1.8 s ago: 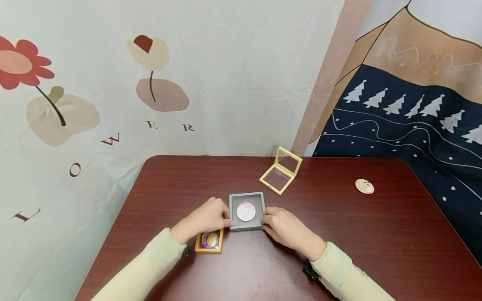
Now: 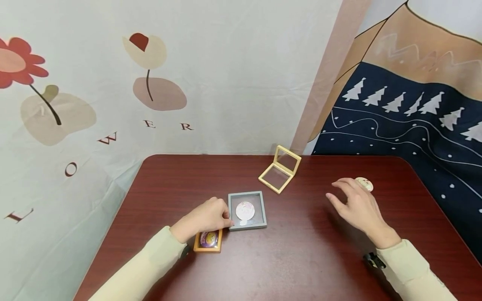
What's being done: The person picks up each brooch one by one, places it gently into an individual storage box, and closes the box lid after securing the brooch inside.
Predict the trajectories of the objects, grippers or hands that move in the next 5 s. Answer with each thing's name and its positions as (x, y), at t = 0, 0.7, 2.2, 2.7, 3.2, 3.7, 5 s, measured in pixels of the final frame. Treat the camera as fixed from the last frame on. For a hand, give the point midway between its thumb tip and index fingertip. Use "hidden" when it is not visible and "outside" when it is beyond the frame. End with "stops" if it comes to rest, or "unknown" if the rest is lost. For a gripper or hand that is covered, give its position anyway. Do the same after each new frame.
pale yellow hinged storage box: (279, 170) (279, 170) (279, 170) (280, 170) (281, 169) (285, 171) (293, 179)
left hand: (223, 227) (232, 204) (258, 174) (256, 177) (257, 176) (259, 179) (272, 192)
right hand: (325, 191) (343, 181) (350, 180) (353, 181) (355, 183) (358, 182) (350, 175)

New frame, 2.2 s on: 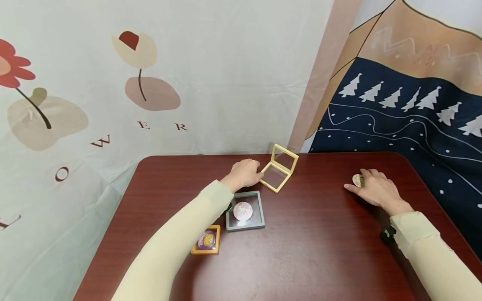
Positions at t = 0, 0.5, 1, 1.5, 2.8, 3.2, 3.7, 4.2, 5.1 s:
pale yellow hinged storage box: (278, 169) (277, 169) (278, 168) (282, 170) (290, 178) (292, 181) (294, 185) (296, 190) (296, 192)
round cream patterned brooch: (361, 181) (360, 180) (360, 180) (362, 180) (357, 174) (346, 176) (336, 177) (327, 181) (302, 194)
left hand: (255, 173) (253, 176) (254, 176) (256, 178) (269, 192) (271, 197) (273, 201) (275, 208) (273, 211)
right hand: (348, 178) (351, 179) (353, 180) (356, 180) (347, 173) (337, 174) (327, 176) (317, 181) (293, 194)

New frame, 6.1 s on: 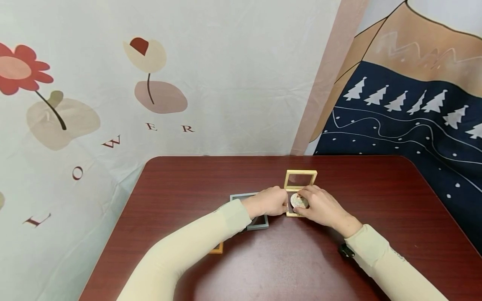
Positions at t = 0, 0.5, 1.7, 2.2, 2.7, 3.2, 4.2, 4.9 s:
right hand: (291, 203) (293, 201) (310, 175) (311, 182) (312, 193) (310, 204) (308, 212) (307, 213)

